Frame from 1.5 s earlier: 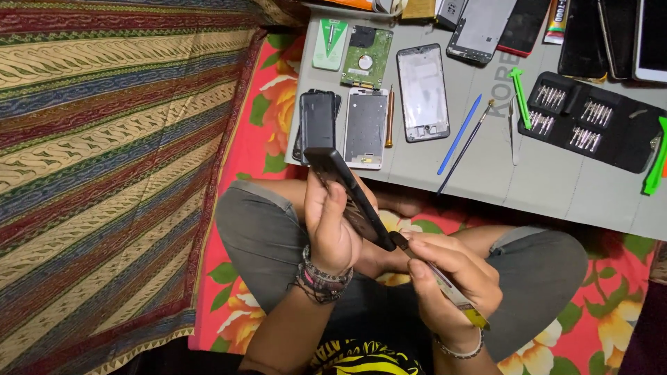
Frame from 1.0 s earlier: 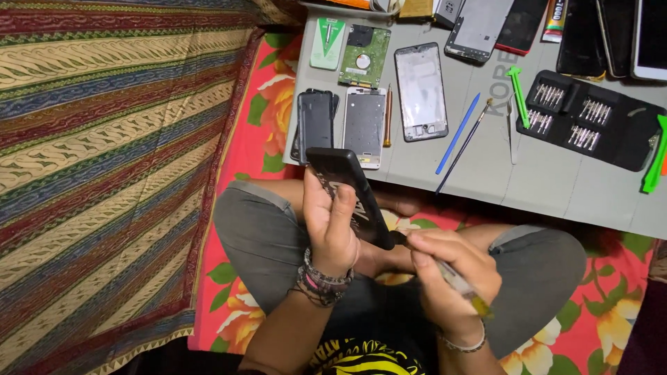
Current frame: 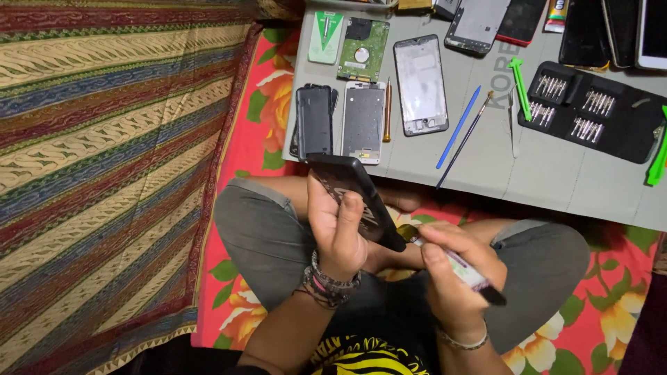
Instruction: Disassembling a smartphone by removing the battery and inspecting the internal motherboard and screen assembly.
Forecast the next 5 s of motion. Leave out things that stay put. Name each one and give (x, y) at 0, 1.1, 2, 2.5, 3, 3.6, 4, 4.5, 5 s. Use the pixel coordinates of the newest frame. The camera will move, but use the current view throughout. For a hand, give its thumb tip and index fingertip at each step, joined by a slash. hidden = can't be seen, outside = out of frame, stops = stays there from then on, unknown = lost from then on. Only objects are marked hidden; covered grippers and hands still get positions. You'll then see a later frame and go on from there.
black smartphone with white CCTV lettering: (357, 201) (373, 209) (388, 208) (392, 210) (395, 213) (399, 215) (405, 216) (405, 204) (415, 218)
flat metal pry tool with white and purple label: (454, 264) (457, 258) (462, 253) (454, 256) (457, 259) (465, 231) (466, 229) (473, 225) (493, 247)
left hand: (356, 195)/(339, 149) (371, 200)/(370, 159) (390, 196)/(390, 168) (393, 198)/(395, 171) (397, 203)/(396, 173) (404, 203)/(407, 177) (411, 203)/(413, 184) (411, 195)/(407, 175) (420, 207)/(432, 181)
right hand: (425, 251)/(426, 233) (429, 249)/(421, 230) (435, 234)/(432, 216) (431, 231)/(431, 214) (435, 234)/(435, 215) (447, 214)/(442, 195) (451, 211)/(447, 193) (454, 207)/(449, 185) (468, 219)/(461, 199)

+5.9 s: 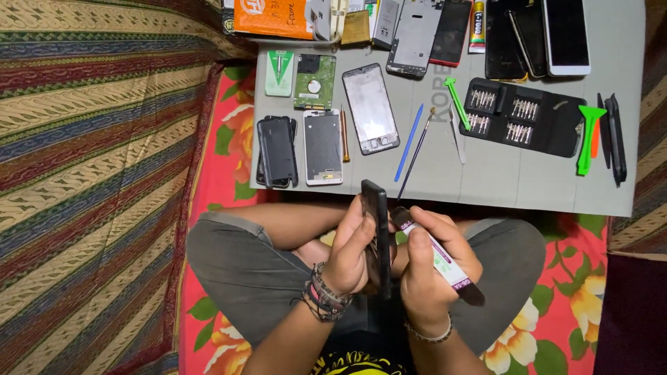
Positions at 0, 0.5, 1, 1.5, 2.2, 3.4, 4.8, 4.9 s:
black smartphone with white CCTV lettering: (376, 236) (374, 232) (372, 233) (371, 237) (362, 219) (345, 199) (324, 201) (322, 202)
flat metal pry tool with white and purple label: (440, 257) (430, 265) (449, 244) (461, 249) (435, 245) (428, 245) (422, 256) (422, 256)
left hand: (371, 219)/(385, 198) (376, 225)/(378, 191) (379, 231)/(371, 196) (374, 239)/(366, 201) (367, 208)/(367, 187) (327, 188)/(349, 163) (275, 188)/(307, 161) (273, 191)/(302, 161)
right hand: (414, 235)/(415, 214) (406, 228)/(413, 214) (425, 224)/(418, 208) (420, 231)/(415, 218) (409, 231)/(396, 224) (409, 229)/(403, 218) (394, 238)/(384, 238) (395, 237)/(387, 235)

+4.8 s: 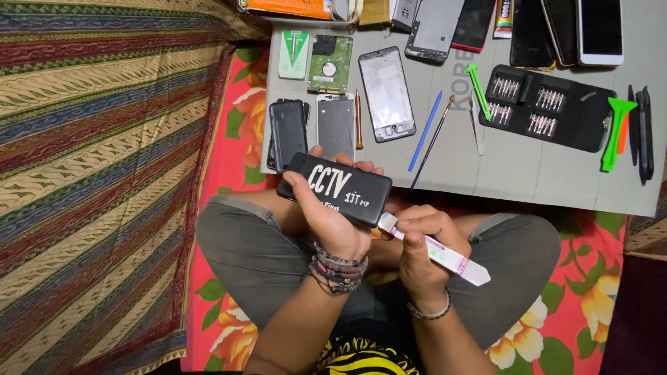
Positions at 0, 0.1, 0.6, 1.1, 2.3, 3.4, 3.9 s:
black smartphone with white CCTV lettering: (335, 190) (333, 190) (337, 190) (352, 191) (365, 191) (376, 199) (373, 201)
flat metal pry tool with white and purple label: (435, 249) (435, 249) (440, 240) (431, 251) (434, 224) (445, 244) (447, 247)
left hand: (285, 174)/(319, 148) (283, 178)/(313, 148) (293, 180)/(316, 151) (334, 185)/(321, 158) (363, 188)/(336, 170) (385, 206)/(348, 161) (389, 216)/(351, 161)
right hand: (407, 229)/(396, 229) (408, 229)/(399, 226) (428, 224)/(407, 228) (410, 229)/(405, 225) (409, 210)/(405, 206) (418, 219)/(407, 213) (410, 232)/(406, 222)

